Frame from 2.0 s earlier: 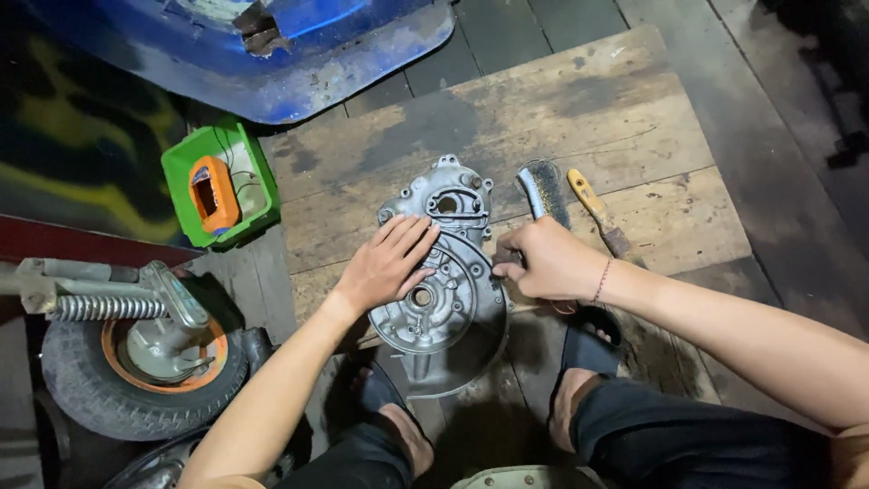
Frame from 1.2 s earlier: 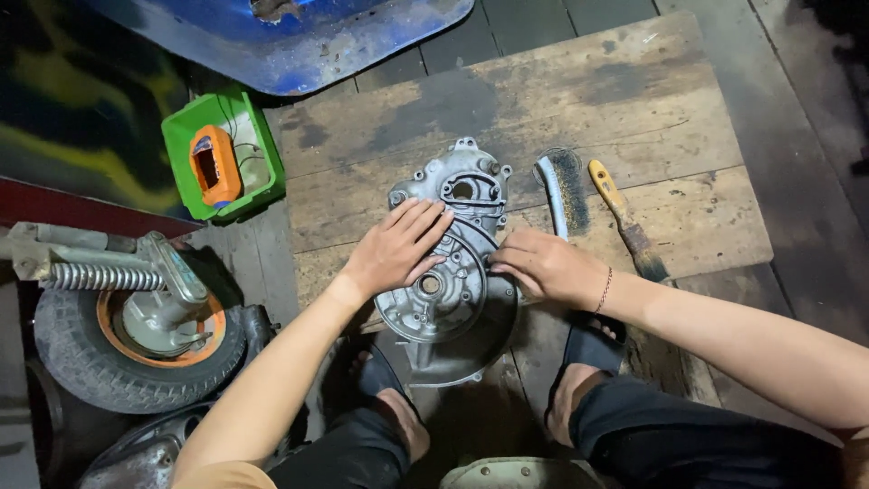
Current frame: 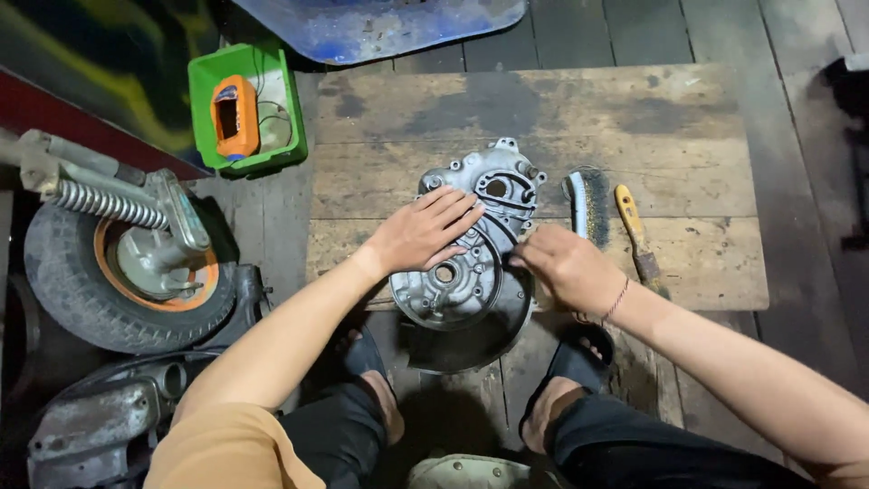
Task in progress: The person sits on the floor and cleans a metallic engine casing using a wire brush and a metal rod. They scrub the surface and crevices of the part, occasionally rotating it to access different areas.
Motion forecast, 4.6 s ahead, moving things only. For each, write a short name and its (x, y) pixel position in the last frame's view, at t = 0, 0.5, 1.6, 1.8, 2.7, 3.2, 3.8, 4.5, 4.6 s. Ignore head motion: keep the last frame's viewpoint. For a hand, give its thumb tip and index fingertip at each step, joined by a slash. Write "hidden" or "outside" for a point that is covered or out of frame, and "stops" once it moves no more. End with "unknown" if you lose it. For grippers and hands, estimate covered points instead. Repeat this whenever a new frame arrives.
thin metal rod: (519, 259) (510, 254) (517, 264) (513, 260) (510, 255) (510, 275) (519, 277) (517, 258) (517, 274)
right hand: (519, 263)/(523, 264) (514, 253)/(512, 251) (519, 272)/(523, 276) (513, 263)/(516, 262) (505, 256)/(516, 257) (508, 280)/(521, 284) (519, 278)/(524, 278) (518, 261)/(517, 258) (525, 278)/(529, 281)

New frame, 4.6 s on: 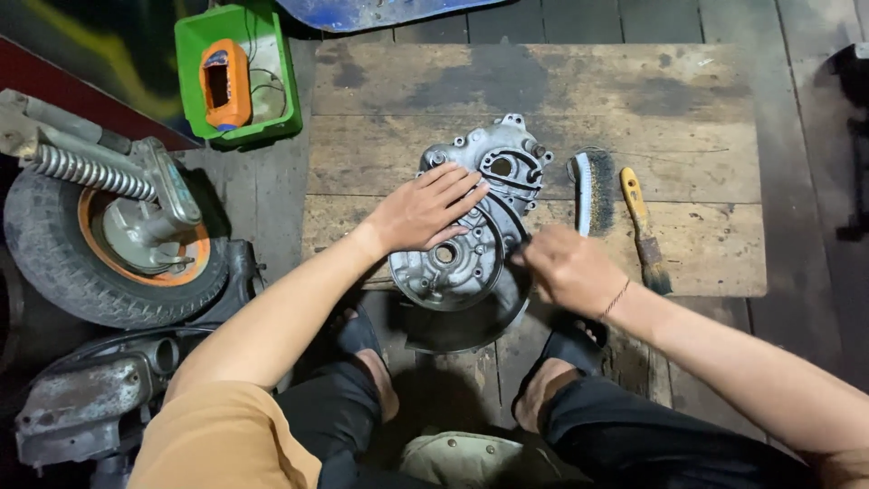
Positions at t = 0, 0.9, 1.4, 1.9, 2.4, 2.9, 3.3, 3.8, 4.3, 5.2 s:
thin metal rod: (520, 255) (582, 158) (579, 165) (583, 167) (662, 183) (548, 268) (536, 278) (540, 262) (527, 266) (522, 252)
left hand: (471, 233)/(489, 190) (469, 232)/(487, 188) (470, 229)/(490, 187) (472, 230)/(489, 186) (442, 233)/(457, 197) (445, 267)/(462, 201) (436, 295)/(458, 205) stops
right hand: (528, 259)/(532, 262) (606, 131)/(595, 161) (603, 136)/(590, 163) (609, 134)/(593, 166) (641, 181)/(634, 167) (559, 267)/(550, 260) (517, 285)/(516, 276) (525, 262)/(525, 252) (515, 267)/(514, 263) (516, 254)/(516, 252)

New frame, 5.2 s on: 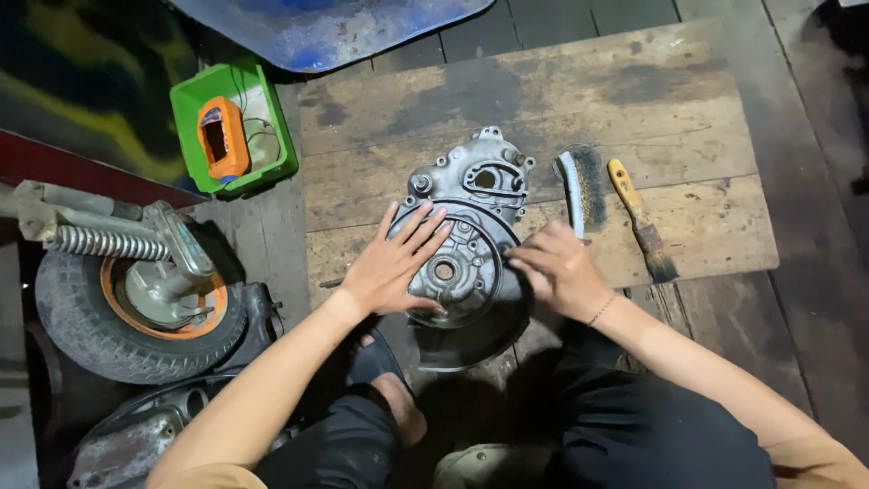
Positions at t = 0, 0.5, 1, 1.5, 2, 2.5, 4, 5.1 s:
left hand: (443, 317)/(452, 228) (441, 321)/(452, 232) (443, 320)/(453, 230) (439, 319)/(461, 234) (457, 312)/(474, 229) (456, 306)/(472, 226) stops

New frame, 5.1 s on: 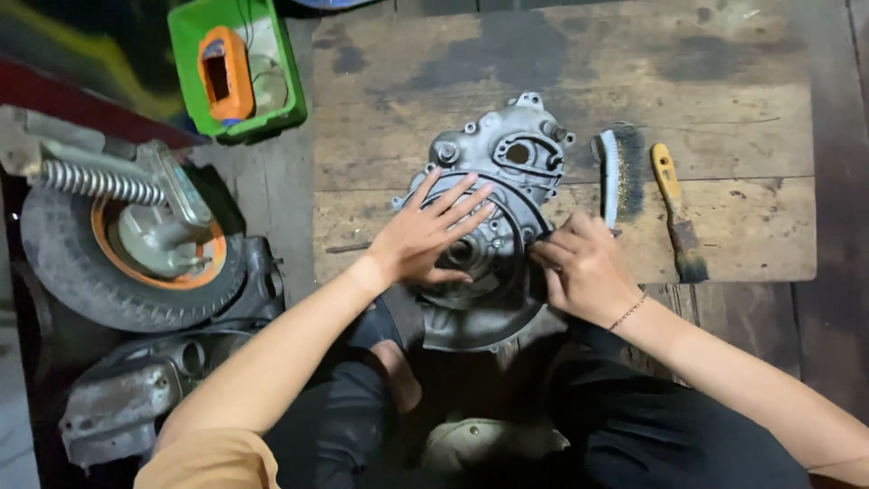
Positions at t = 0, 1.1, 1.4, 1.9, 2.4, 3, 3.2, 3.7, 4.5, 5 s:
thin metal rod: (542, 250) (543, 246) (547, 235) (552, 245) (546, 247) (557, 234) (546, 252) stops
right hand: (535, 256)/(537, 255) (537, 249)/(538, 248) (543, 238)/(539, 244) (548, 244)/(546, 247) (536, 248)/(537, 249) (549, 235)/(552, 232) (539, 253)/(539, 249) stops

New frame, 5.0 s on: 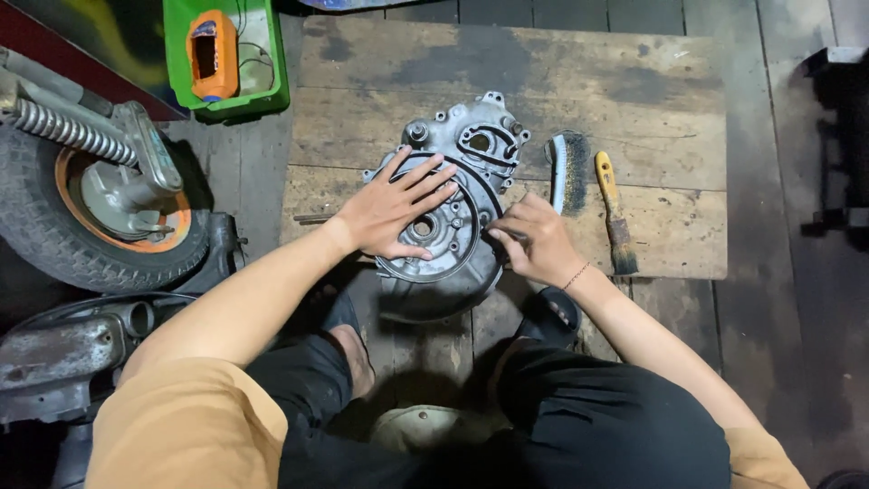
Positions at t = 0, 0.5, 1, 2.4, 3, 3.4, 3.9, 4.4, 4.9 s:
left hand: (430, 260)/(458, 186) (430, 260)/(457, 191) (429, 260)/(460, 190) (483, 196)/(458, 164) (482, 193)/(455, 164) stops

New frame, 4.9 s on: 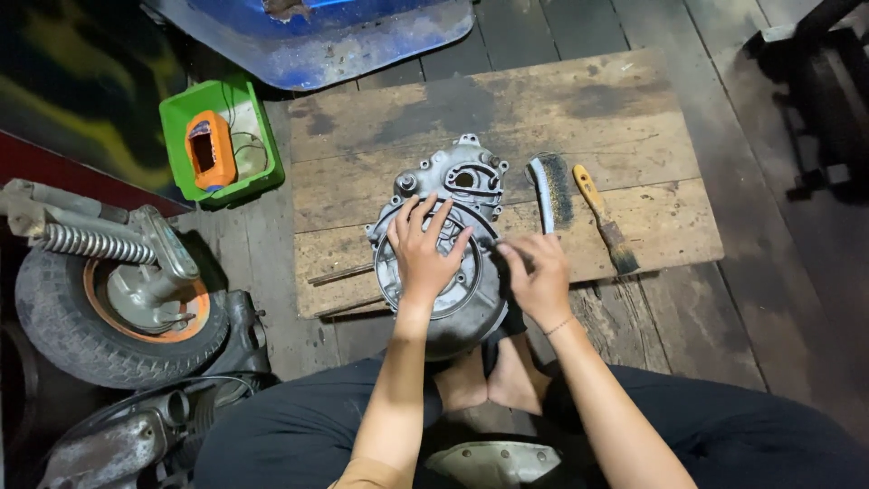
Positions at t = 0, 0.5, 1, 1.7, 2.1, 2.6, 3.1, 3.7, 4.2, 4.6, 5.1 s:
thin metal rod: (508, 249) (563, 250) (518, 239) stops
wire brush with red handle: (546, 201) (546, 201) (546, 201) (602, 229) (519, 293) (514, 256) (513, 231) (511, 232) (482, 221) (504, 263) (515, 272)
left hand: (473, 227)/(451, 203) (474, 227)/(452, 204) (473, 227)/(452, 204) (473, 233)/(451, 205) (470, 232)/(449, 199) (455, 228)/(448, 201) (447, 225)/(447, 201) (446, 225)/(447, 202) (444, 224)/(448, 202) (443, 225)/(447, 201) (431, 224)/(427, 198)
right hand: (502, 247)/(499, 244) (548, 238)/(543, 229) (548, 255)/(567, 241) (612, 257)/(594, 273) (542, 343)/(540, 343) (537, 305)/(537, 308) (534, 279)/(538, 278) (534, 281)/(535, 279) (503, 263)/(506, 259) (522, 309)/(528, 304) (557, 321)/(557, 322)

